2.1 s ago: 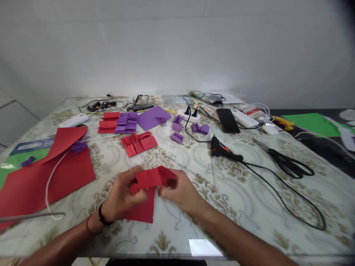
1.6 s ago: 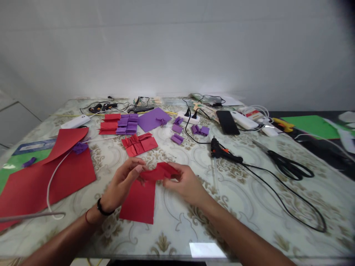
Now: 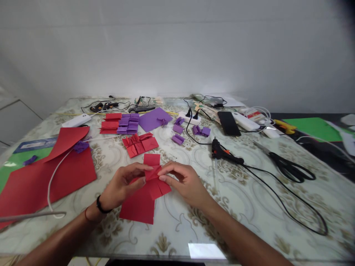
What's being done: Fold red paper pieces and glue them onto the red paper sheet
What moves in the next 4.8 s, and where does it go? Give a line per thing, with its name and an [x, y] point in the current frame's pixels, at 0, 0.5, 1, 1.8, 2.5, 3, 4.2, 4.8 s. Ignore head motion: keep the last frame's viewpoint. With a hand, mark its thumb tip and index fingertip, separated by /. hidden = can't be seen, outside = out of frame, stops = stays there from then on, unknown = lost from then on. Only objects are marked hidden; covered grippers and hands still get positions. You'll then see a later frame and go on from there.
creased red paper strip: [154, 176] [153, 174] [151, 170] [150, 174] [154, 179] [151, 172] [148, 170] [151, 174]
left hand: [147, 177]/[153, 171] [149, 177]/[148, 173] [147, 174]/[138, 165] [148, 182]/[142, 164] [151, 186]/[146, 169] [151, 180]/[140, 165] [152, 178]/[143, 163] [146, 177]/[150, 167]
right hand: [159, 176]/[158, 176] [157, 177]/[159, 178] [157, 174]/[161, 168] [157, 182]/[155, 177] [157, 190]/[160, 189] [161, 184]/[162, 184] [165, 181]/[167, 181] [162, 164]/[160, 173]

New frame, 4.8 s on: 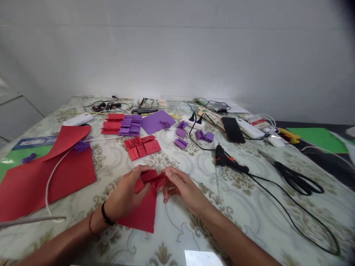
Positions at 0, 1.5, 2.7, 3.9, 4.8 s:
left hand: [148, 182]/[152, 171] [153, 178]/[152, 173] [152, 179]/[153, 173] [146, 173]/[151, 170] [148, 183]/[153, 174]
right hand: [166, 170]/[162, 179] [161, 179]/[163, 170] [161, 179]/[158, 172] [162, 184]/[155, 172] [162, 177]/[159, 179]

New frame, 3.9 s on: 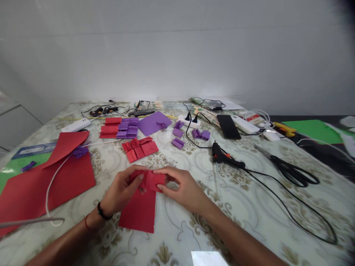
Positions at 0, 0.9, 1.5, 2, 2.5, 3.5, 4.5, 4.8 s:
creased red paper strip: [151, 181] [149, 184] [146, 180] [150, 183] [152, 183] [154, 185] [161, 196] [163, 197]
left hand: [144, 174]/[149, 171] [147, 185]/[151, 175] [143, 175]/[144, 176] [148, 182]/[151, 181] [144, 182]/[150, 177] [146, 187]/[149, 180] [159, 192]/[160, 195] [160, 193]/[165, 189]
right hand: [159, 184]/[152, 173] [159, 177]/[156, 180] [151, 190]/[152, 182] [155, 193]/[148, 185] [158, 191]/[155, 190] [158, 186]/[162, 173] [156, 189]/[151, 183] [159, 185]/[159, 186]

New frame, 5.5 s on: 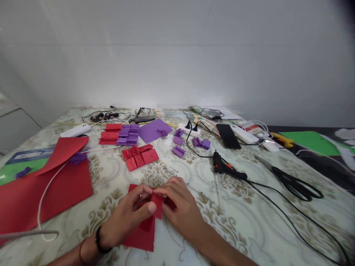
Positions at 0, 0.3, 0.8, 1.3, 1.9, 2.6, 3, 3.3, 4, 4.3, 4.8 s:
creased red paper strip: [155, 205] [156, 204] [157, 211] [156, 205] [152, 205] [154, 203] [146, 200] [148, 202] [154, 200] [154, 201] [157, 203]
left hand: [158, 202]/[155, 200] [162, 208]/[158, 201] [157, 200]/[149, 204] [157, 197]/[155, 195] [149, 200]/[152, 189] [145, 197]/[149, 190] [138, 194]/[143, 185] [141, 191]/[150, 185] [148, 197]/[148, 188] [147, 197]/[149, 188] [149, 199]/[148, 188]
right hand: [158, 196]/[154, 195] [159, 196]/[155, 196] [155, 200]/[153, 200] [156, 198]/[152, 189] [159, 200]/[154, 192] [156, 194]/[157, 191] [156, 202]/[153, 198] [151, 204]/[152, 189] [161, 200]/[160, 188] stops

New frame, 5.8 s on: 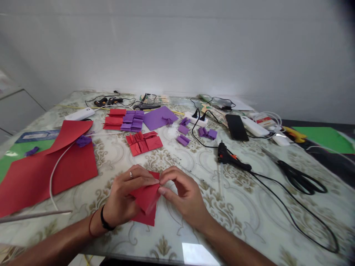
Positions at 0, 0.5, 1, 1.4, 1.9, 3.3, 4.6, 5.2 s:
creased red paper strip: [148, 194] [147, 195] [153, 195] [155, 183] [158, 182] stops
left hand: [155, 190]/[162, 185] [153, 187]/[160, 187] [149, 189]/[162, 185] [151, 176]/[153, 181] [156, 179]/[152, 167] [156, 177]/[154, 173] [156, 181]/[156, 179] [149, 175]/[159, 177]
right hand: [158, 187]/[160, 186] [156, 188]/[160, 187] [158, 181]/[163, 185] [167, 174]/[163, 169] [164, 179]/[159, 172] [164, 175]/[160, 171] [161, 176]/[164, 182] [173, 177]/[161, 174]

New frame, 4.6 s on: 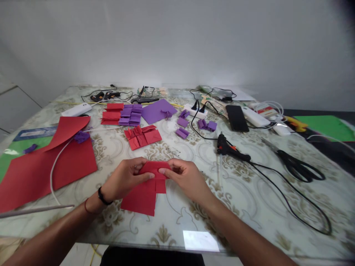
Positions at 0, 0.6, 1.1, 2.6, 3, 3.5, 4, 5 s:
creased red paper strip: [156, 174] [157, 173] [158, 171] [155, 179] [156, 183] [153, 176] [154, 176] [156, 176]
left hand: [155, 173]/[154, 172] [147, 168]/[157, 169] [156, 176]/[155, 166] [158, 175]/[147, 191] [159, 184]/[150, 196] [157, 174]/[155, 172] [156, 174]/[154, 176] [155, 173]/[154, 180]
right hand: [159, 169]/[163, 175] [171, 169]/[159, 166] [159, 171]/[161, 174] [158, 168]/[155, 172] [158, 168]/[158, 174] [159, 168]/[158, 173] [157, 171]/[157, 178] [158, 169]/[158, 176]

